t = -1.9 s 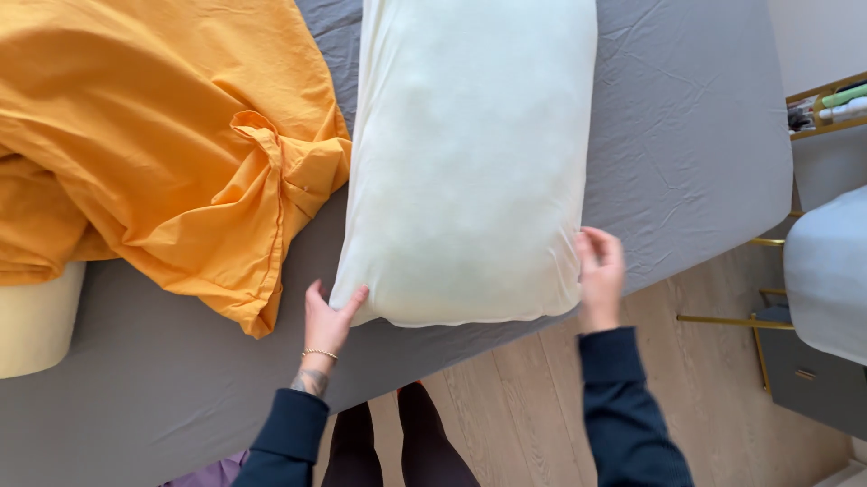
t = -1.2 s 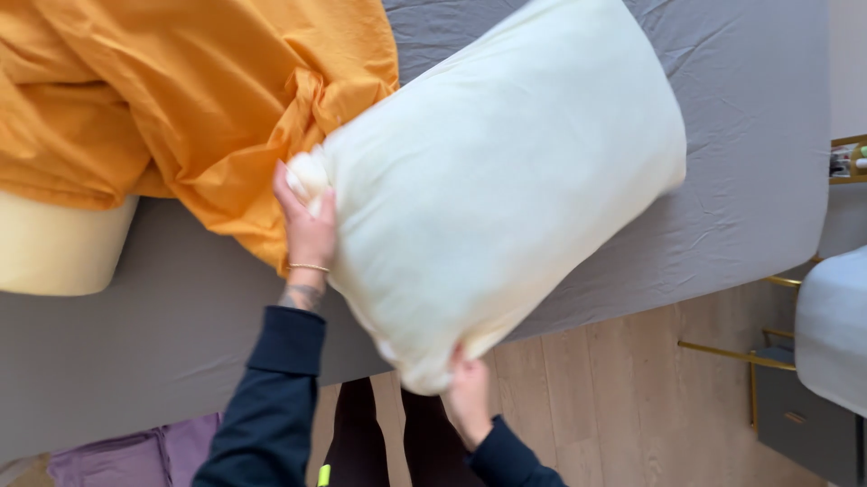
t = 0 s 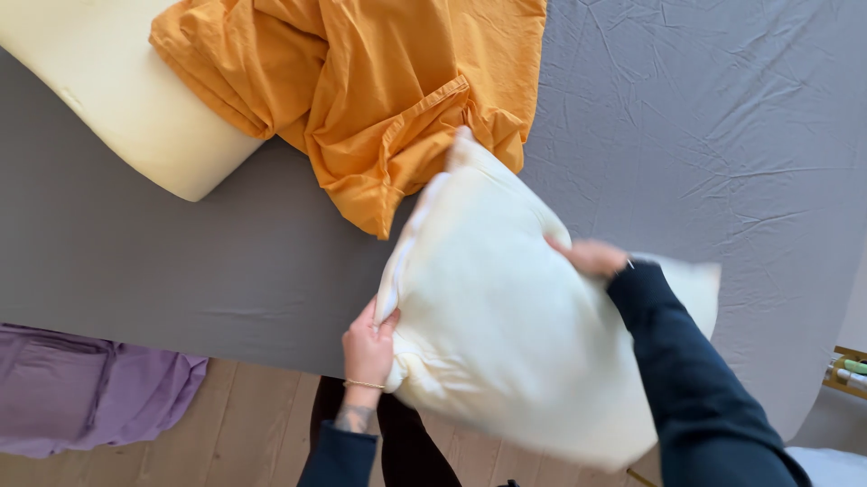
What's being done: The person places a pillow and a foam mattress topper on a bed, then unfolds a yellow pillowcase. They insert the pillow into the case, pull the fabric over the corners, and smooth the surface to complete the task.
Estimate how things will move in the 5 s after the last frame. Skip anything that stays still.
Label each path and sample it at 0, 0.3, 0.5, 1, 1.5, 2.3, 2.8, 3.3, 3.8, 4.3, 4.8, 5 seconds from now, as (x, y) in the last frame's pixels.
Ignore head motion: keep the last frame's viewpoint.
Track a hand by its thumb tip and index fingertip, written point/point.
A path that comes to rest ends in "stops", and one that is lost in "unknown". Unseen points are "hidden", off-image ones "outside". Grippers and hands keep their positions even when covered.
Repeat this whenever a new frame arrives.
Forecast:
white pillow: (528, 318) (495, 341) (486, 333) (466, 350) (485, 358) (539, 359) (405, 327) (432, 349) (445, 308) (454, 333) (475, 303) (472, 303)
yellow pillowcase: (420, 88) (420, 88) (420, 88) (420, 100) (411, 116) (416, 116) (410, 87) (404, 59) (409, 55) (430, 109) (413, 104) (413, 99)
left hand: (396, 310)/(386, 290) (413, 256)/(405, 234) (404, 216)/(374, 229) (367, 214)/(344, 190) (220, 217)/(212, 204) (302, 162)/(316, 163) (344, 170)/(338, 144) (480, 137)/(482, 132) (503, 119)/(518, 109) (454, 287)/(461, 269) (287, 234)/(283, 234) (309, 239)/(303, 240)
right hand: (550, 241)/(559, 263) (582, 267)/(567, 272) (545, 222)/(539, 224) (532, 307)/(529, 276) (680, 356)/(642, 314) (645, 316)/(629, 281) (439, 277)/(449, 260) (405, 255)/(416, 221) (487, 164)/(491, 177) (501, 176)/(507, 169) (326, 294)/(345, 235) (328, 258)/(334, 224)

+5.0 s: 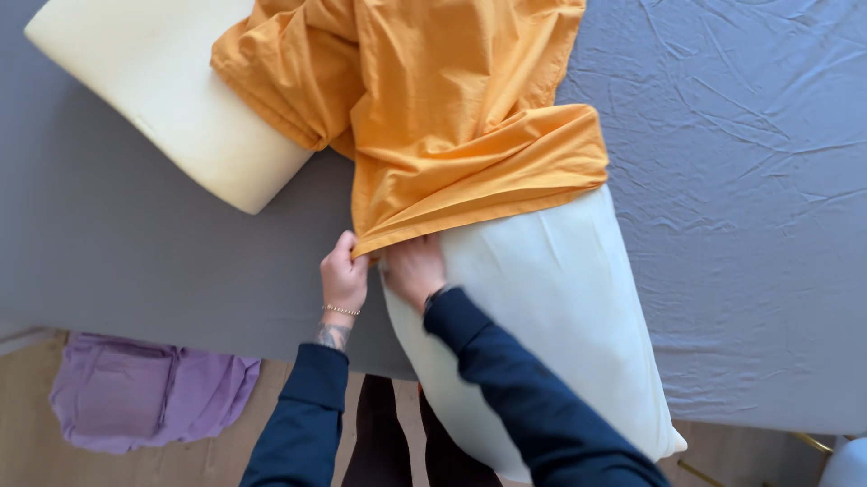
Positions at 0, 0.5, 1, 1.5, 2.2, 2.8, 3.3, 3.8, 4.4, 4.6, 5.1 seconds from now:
white pillow: (522, 304) (522, 298) (516, 260) (509, 289) (493, 375) (524, 302) (539, 296) (532, 291) (521, 262) (505, 277) (503, 271)
yellow pillowcase: (467, 108) (512, 121) (427, 124) (410, 107) (452, 146) (554, 146) (539, 152) (574, 146) (541, 144) (524, 143) (528, 136)
left hand: (364, 246)/(359, 247) (470, 281)/(464, 276) (402, 336)/(400, 324) (453, 175)/(462, 148) (583, 295)/(590, 297) (468, 266)/(471, 235) (405, 252)/(401, 248) (460, 219)/(454, 212) (430, 257)/(410, 265) (396, 257)/(384, 258) (418, 261)/(411, 259)
right hand: (381, 264)/(385, 231) (498, 195)/(512, 166) (382, 246)/(376, 216) (592, 187)/(578, 183) (525, 269)/(533, 260) (583, 258)/(596, 236) (431, 274)/(449, 250) (524, 224)/(528, 199) (469, 260)/(461, 230) (554, 322)/(557, 296) (597, 228)/(608, 212)

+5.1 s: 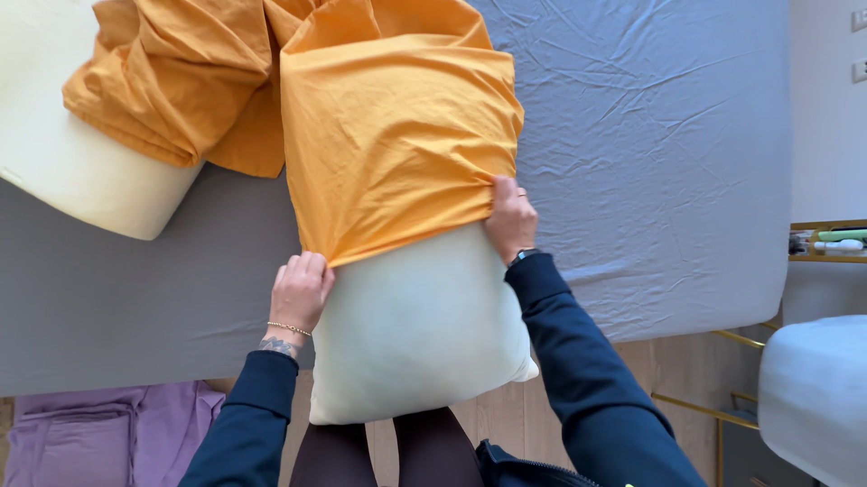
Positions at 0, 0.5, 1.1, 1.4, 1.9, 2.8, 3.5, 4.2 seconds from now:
white pillow: (413, 257) (412, 258) (417, 206) (383, 279) (400, 408) (382, 423) (385, 353) outside
yellow pillowcase: (400, 129) (402, 133) (378, 41) (409, 111) (394, 176) (347, 198) (354, 185) (362, 250)
left hand: (331, 268)/(323, 268) (310, 270)/(310, 250) (191, 198)/(221, 204) (191, 237)/(212, 240) (263, 287)/(247, 285) (272, 321)/(241, 310) (182, 317)/(179, 312) outside
right hand: (493, 196)/(497, 179) (496, 233)/(497, 222) (637, 179)/(602, 176) (586, 217)/(567, 215) (512, 250)/(519, 238) (498, 288)/(494, 261) (495, 262)/(493, 260) outside

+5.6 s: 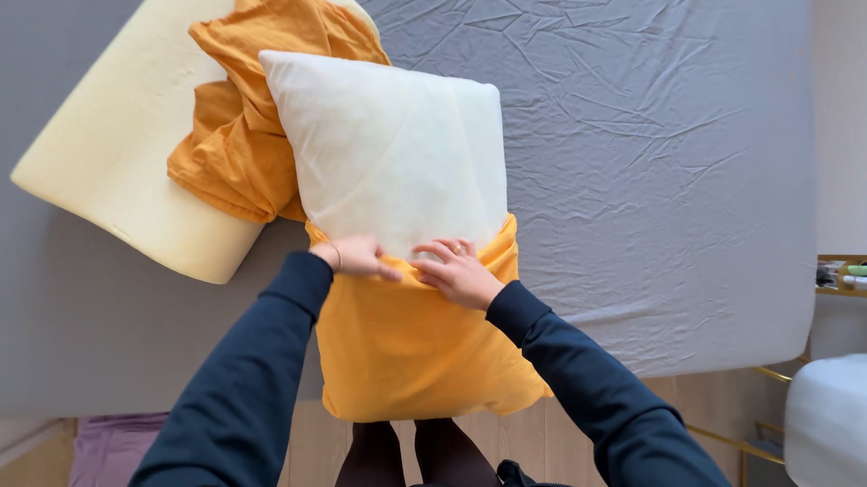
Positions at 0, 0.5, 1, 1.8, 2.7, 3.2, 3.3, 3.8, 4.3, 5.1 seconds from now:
white pillow: (406, 223) (413, 208) (412, 213) (425, 186) (479, 0) outside outside outside (438, 180) (430, 389)
yellow pillowcase: (423, 331) (431, 317) (427, 317) (438, 337) (461, 262) (489, 263) (498, 261) (468, 222) (421, 294) (420, 277)
left hand: (398, 273)/(379, 269) (352, 242)/(342, 232) (311, 245)/(314, 233) (246, 255)/(265, 248) (126, 68)/(179, 70) outside outside outside (222, 207)/(263, 198) (360, 314)/(356, 292)
right hand: (423, 280)/(411, 264) (498, 221)/(506, 212) (513, 209)/(517, 203) (616, 228)/(624, 229) (732, 109)/(742, 97) outside outside (824, 33)/(830, 23) (597, 224)/(590, 211) (493, 286)/(491, 276)

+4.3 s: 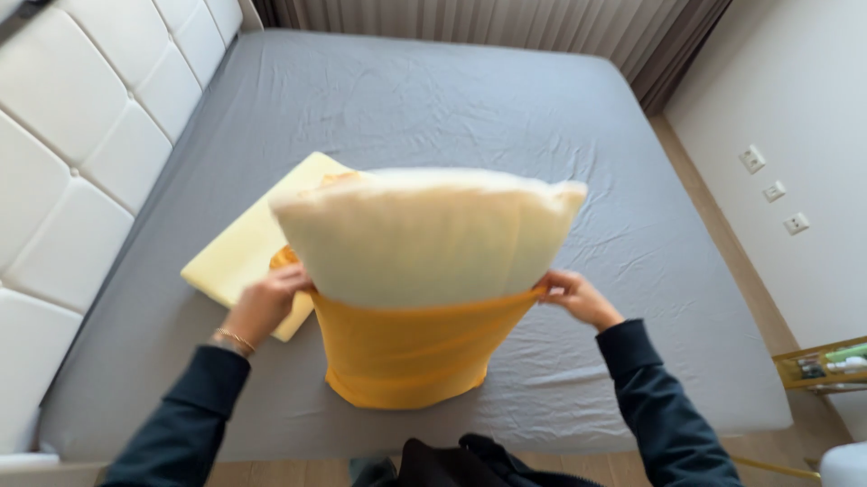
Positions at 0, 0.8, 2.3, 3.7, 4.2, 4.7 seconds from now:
white pillow: (420, 271) (428, 450) (419, 449) (421, 457) (412, 485) (388, 458)
yellow pillowcase: (413, 352) (416, 350) (400, 345) (483, 353) (433, 367) (371, 339)
left hand: (290, 289)/(314, 282) (371, 379)/(368, 363) (310, 375)/(312, 377) (481, 337)/(474, 334) (398, 354)/(404, 344) (262, 376)/(275, 376)
right hand: (541, 298)/(534, 290) (474, 355)/(474, 350) (550, 378)/(551, 372) outside (480, 367)/(489, 357) (476, 332)/(468, 336)

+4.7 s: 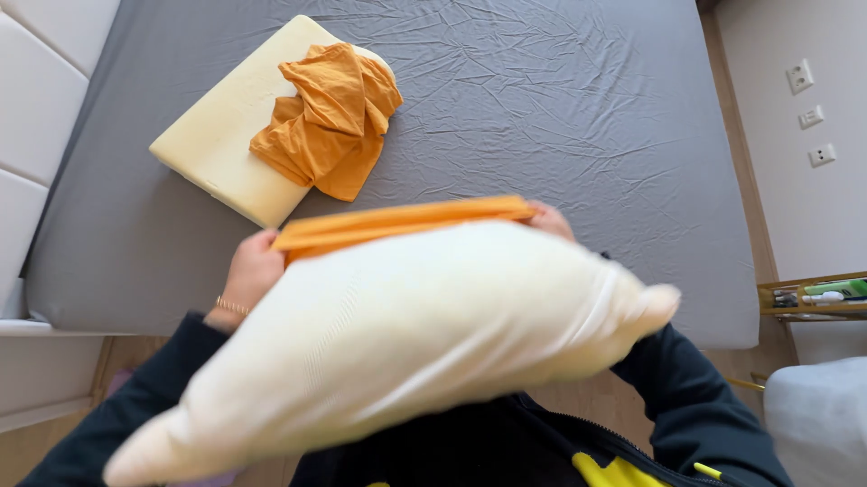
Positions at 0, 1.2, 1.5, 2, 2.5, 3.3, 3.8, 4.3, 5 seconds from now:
white pillow: (413, 331) (506, 108) (464, 169) (461, 174) (467, 179) (469, 170) (440, 179) (431, 187) (468, 175)
yellow pillowcase: (400, 221) outside (468, 69) (457, 126) (469, 145) (451, 132) (437, 151) (436, 156) (477, 154)
left hand: (289, 245)/(300, 247) outside (400, 151)/(409, 139) (406, 210)/(406, 203) (396, 228)/(399, 225) (407, 241)/(415, 235) (423, 233)/(429, 216) (511, 221)/(510, 219) (547, 220)/(548, 220)
right hand: (508, 225)/(498, 228) (651, 42)/(646, 37) (557, 165)/(553, 164) (420, 242)/(423, 220) (401, 225)/(414, 212) (442, 179)/(447, 169) (487, 263)/(507, 241) (510, 267)/(500, 268) (541, 235)/(532, 228)

